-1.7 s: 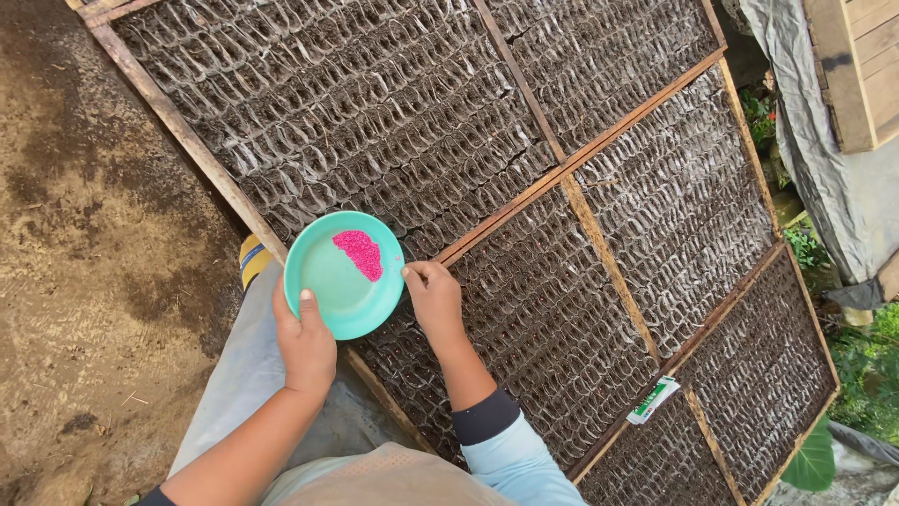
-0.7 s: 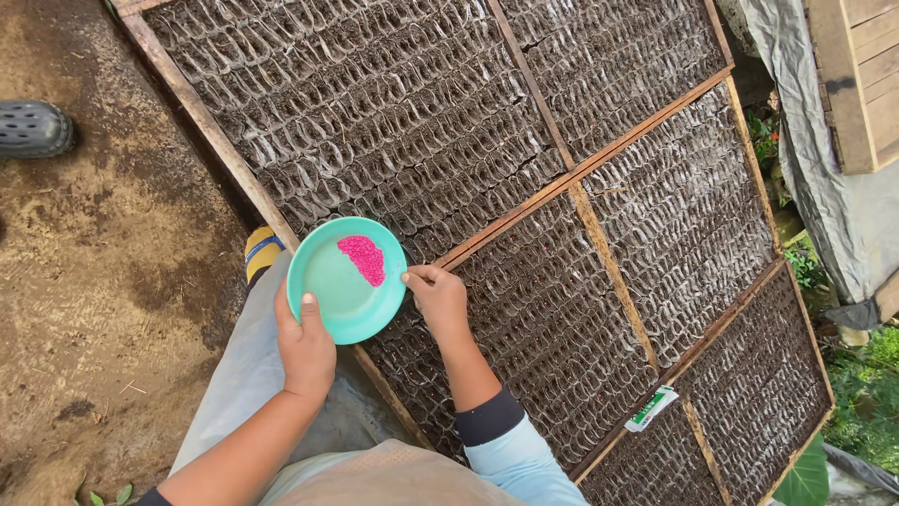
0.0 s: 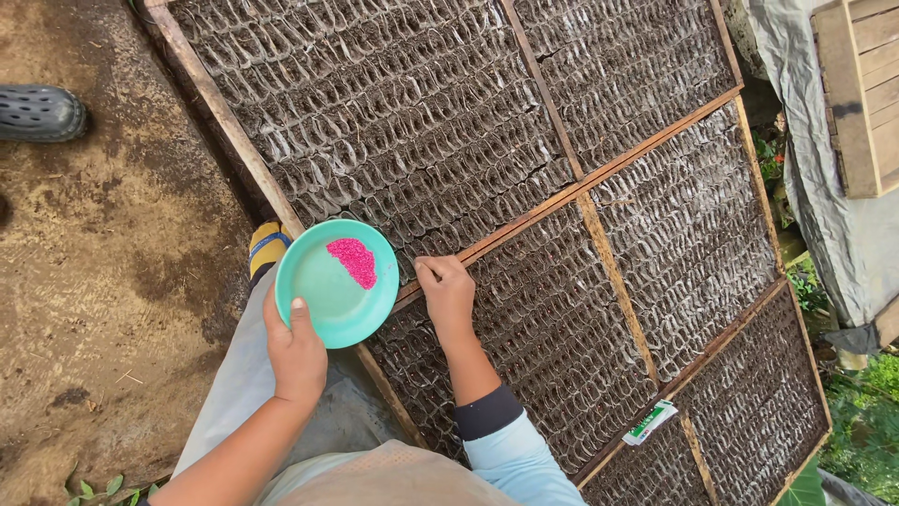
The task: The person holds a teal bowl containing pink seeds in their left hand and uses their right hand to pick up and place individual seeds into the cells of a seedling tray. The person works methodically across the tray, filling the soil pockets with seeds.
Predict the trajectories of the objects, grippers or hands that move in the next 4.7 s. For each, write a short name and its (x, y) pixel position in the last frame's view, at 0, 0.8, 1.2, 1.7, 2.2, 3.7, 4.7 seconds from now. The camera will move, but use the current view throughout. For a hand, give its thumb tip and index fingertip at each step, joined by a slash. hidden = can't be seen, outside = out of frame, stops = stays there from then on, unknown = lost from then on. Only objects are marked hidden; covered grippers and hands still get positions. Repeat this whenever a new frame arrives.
teal bowl of pink seeds: (337, 284) (326, 301) (315, 305) (317, 315) (299, 319) (292, 334) (271, 330)
left hand: (290, 301)/(277, 277) (279, 316)/(266, 294) (265, 323)/(254, 299) (268, 331)/(255, 307) (249, 339)/(235, 316) (241, 356)/(228, 332) (219, 358)/(201, 336)
right hand: (424, 263)/(419, 257) (403, 276)/(402, 277) (400, 275)/(397, 272) (376, 291)/(382, 291) (386, 285)/(381, 282) (350, 313)/(354, 308) (360, 299)/(357, 295)

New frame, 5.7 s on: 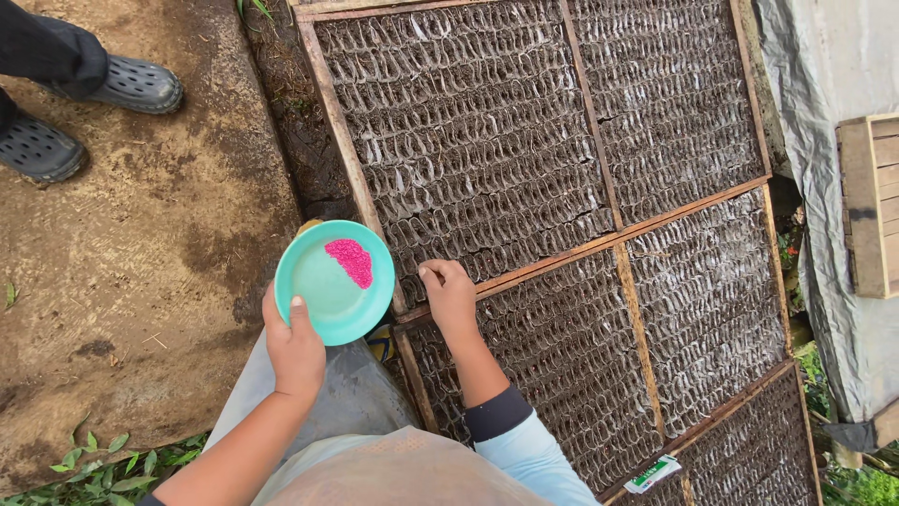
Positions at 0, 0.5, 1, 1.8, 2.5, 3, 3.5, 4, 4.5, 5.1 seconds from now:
teal bowl of pink seeds: (334, 282) (364, 280) (362, 274) (357, 263) (356, 266) (348, 267) (321, 244) (338, 241) (363, 247) (388, 254)
left hand: (288, 300)/(275, 278) (320, 290)/(309, 269) (318, 287)/(306, 265) (315, 277)/(299, 255) (313, 281)/(298, 260) (305, 285)/(290, 263) (286, 261)/(260, 245) (299, 257)/(280, 236) (324, 260)/(310, 240) (348, 262)/(339, 244)
right hand: (427, 269)/(424, 267) (413, 276)/(417, 271) (416, 288)/(421, 277) (430, 262)/(427, 260) (411, 267)/(409, 269) (413, 268)/(408, 272) (444, 259)/(446, 255) (449, 254)/(446, 250) (459, 252)/(451, 246) (447, 262)/(441, 259)

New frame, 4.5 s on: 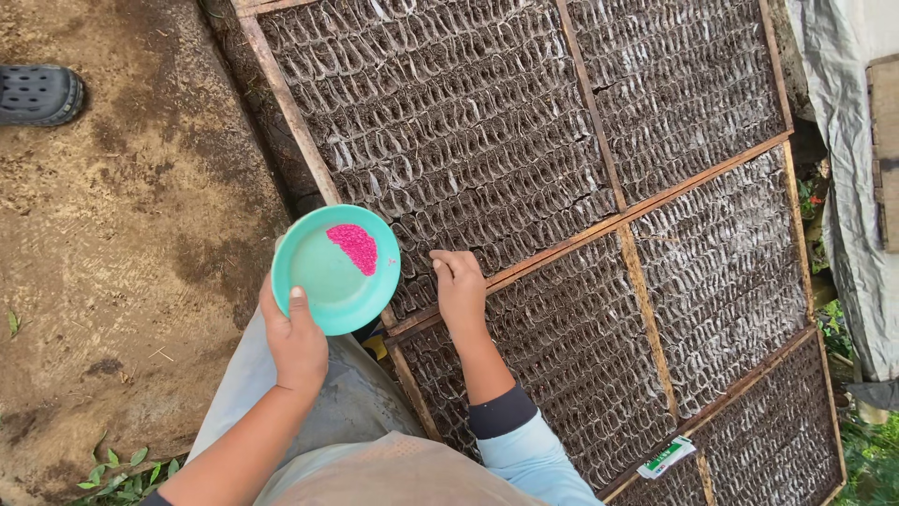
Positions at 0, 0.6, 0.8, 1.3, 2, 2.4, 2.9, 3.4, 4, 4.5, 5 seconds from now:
teal bowl of pink seeds: (336, 270) (364, 274) (365, 276) (352, 270) (348, 263) (364, 260) (397, 256) (403, 246) (418, 243) (425, 238) (438, 233)
left hand: (292, 291)/(276, 269) (320, 290)/(309, 269) (322, 291)/(311, 270) (308, 288)/(295, 267) (303, 281)/(289, 259) (321, 274)/(311, 252) (354, 264)/(347, 241) (362, 254)/(352, 232) (378, 249)/(368, 226) (384, 242)/(374, 218) (398, 237)/(390, 213)
right hand: (443, 260)/(435, 254) (429, 275)/(424, 271) (425, 278)/(424, 275) (442, 256)/(436, 256) (451, 252)/(447, 250) (462, 248)/(457, 244) (450, 260)/(452, 259) (477, 246)/(471, 242) (483, 240)/(479, 240) (491, 235)/(488, 233) (499, 235)/(496, 233)

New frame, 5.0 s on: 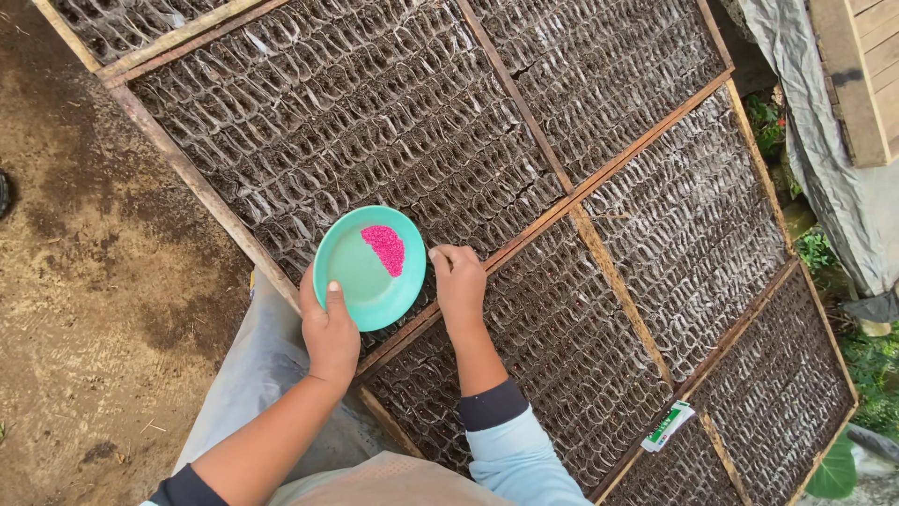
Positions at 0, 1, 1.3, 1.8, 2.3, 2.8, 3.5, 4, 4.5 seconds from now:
teal bowl of pink seeds: (369, 268) (386, 258) (386, 252) (381, 245) (391, 240) (403, 237) (407, 230) (420, 227) (426, 222)
left hand: (325, 284)/(314, 259) (342, 271)/(333, 247) (344, 266)/(332, 242) (338, 262)/(327, 237) (350, 254)/(340, 230) (361, 250)/(349, 227) (368, 246)/(356, 221) (378, 240)/(368, 216) (384, 235)/(375, 209)
right hand: (439, 252)/(437, 249) (435, 268)/(437, 259) (437, 265)/(439, 258) (453, 247)/(445, 245) (450, 245)/(446, 245) (455, 238)/(457, 238) (481, 222)/(477, 219) (468, 234)/(470, 232) (485, 226)/(478, 227)

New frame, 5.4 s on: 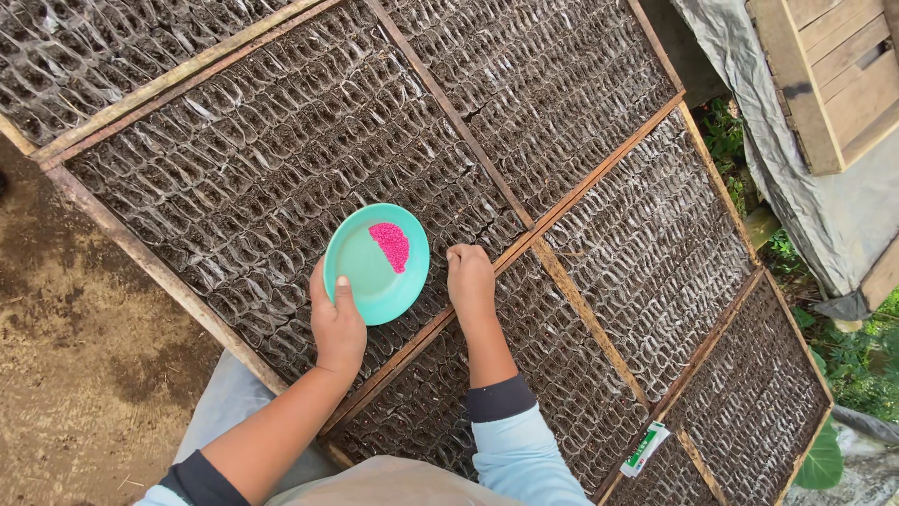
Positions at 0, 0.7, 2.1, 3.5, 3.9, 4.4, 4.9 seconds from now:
teal bowl of pink seeds: (377, 264) (388, 259) (420, 247) (408, 230) (417, 231) (429, 234) (430, 223)
left hand: (335, 281)/(324, 256) (350, 276)/(338, 251) (381, 258)/(372, 235) (372, 246)/(361, 223) (380, 245)/(369, 222) (393, 246)/(384, 223) (393, 236)/(383, 214)
right hand: (455, 253)/(450, 251) (460, 249)/(458, 246) (463, 254)/(466, 247) (482, 226)/(480, 219) (487, 228)/(482, 220) (472, 233)/(471, 236) (490, 218)/(486, 218)

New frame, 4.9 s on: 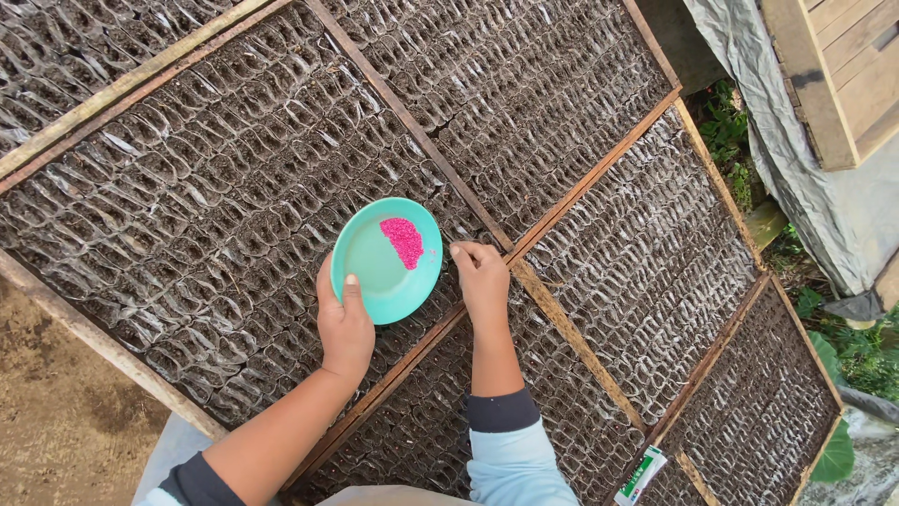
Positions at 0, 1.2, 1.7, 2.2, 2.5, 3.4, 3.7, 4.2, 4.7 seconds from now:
teal bowl of pink seeds: (386, 260) (389, 253) (404, 251) (399, 246) (385, 240) (383, 236) (382, 235) (377, 244) (365, 246)
left hand: (343, 279)/(333, 253) (350, 272)/(336, 245) (362, 271)/(351, 244) (358, 266)/(344, 238) (346, 260)/(331, 234) (344, 258)/(329, 230) (344, 258)/(327, 231) (337, 265)/(323, 238) (325, 271)/(309, 244)
right hand: (457, 248)/(455, 246) (475, 230)/(471, 224) (455, 245)/(460, 244) (483, 228)/(479, 226) (477, 213)/(473, 209) (451, 215)/(445, 217) (460, 211)/(454, 210) (442, 236)/(436, 230) (443, 222)/(441, 222)

